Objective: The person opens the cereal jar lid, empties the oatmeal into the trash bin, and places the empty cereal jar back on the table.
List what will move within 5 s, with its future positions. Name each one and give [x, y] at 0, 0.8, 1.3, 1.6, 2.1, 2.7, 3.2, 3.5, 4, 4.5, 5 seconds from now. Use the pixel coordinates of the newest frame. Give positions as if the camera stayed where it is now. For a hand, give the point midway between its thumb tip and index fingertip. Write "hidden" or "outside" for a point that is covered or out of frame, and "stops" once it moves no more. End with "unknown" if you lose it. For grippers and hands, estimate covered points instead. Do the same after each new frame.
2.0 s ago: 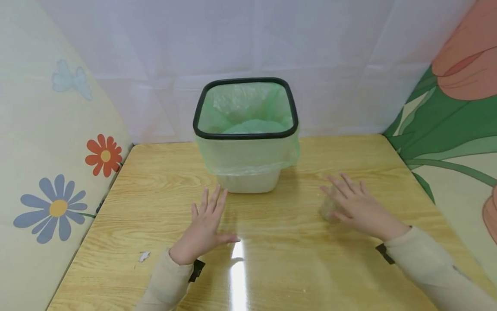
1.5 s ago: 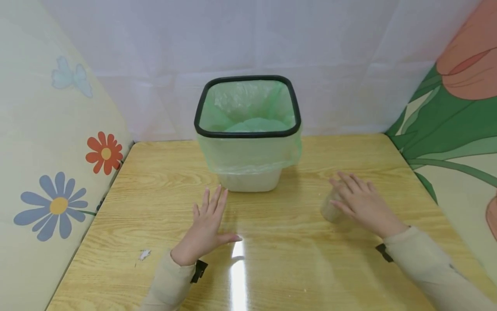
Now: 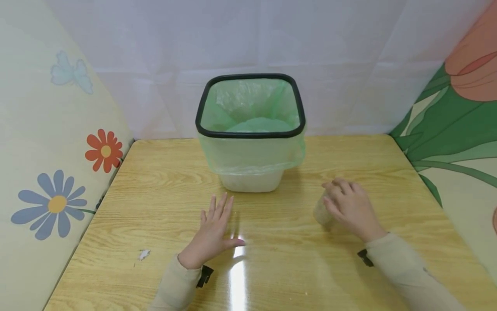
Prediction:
small clear cereal jar with lid: [326, 209] [314, 211] [309, 212] [307, 212] [300, 213] [292, 214] [284, 215] [282, 215] [276, 216] [269, 217] [264, 217]
right hand: [334, 191] [321, 196] [317, 197] [314, 197] [307, 198] [298, 200] [290, 203] [286, 204] [280, 204] [271, 205] [266, 206]

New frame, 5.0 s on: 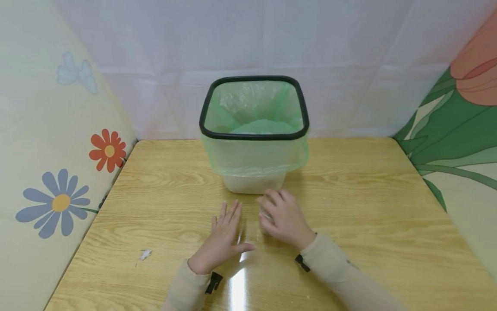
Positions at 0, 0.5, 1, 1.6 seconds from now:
small clear cereal jar with lid: [266, 219] [261, 220] [255, 222] [249, 223]
right hand: [269, 208] [264, 210] [257, 211] [250, 213]

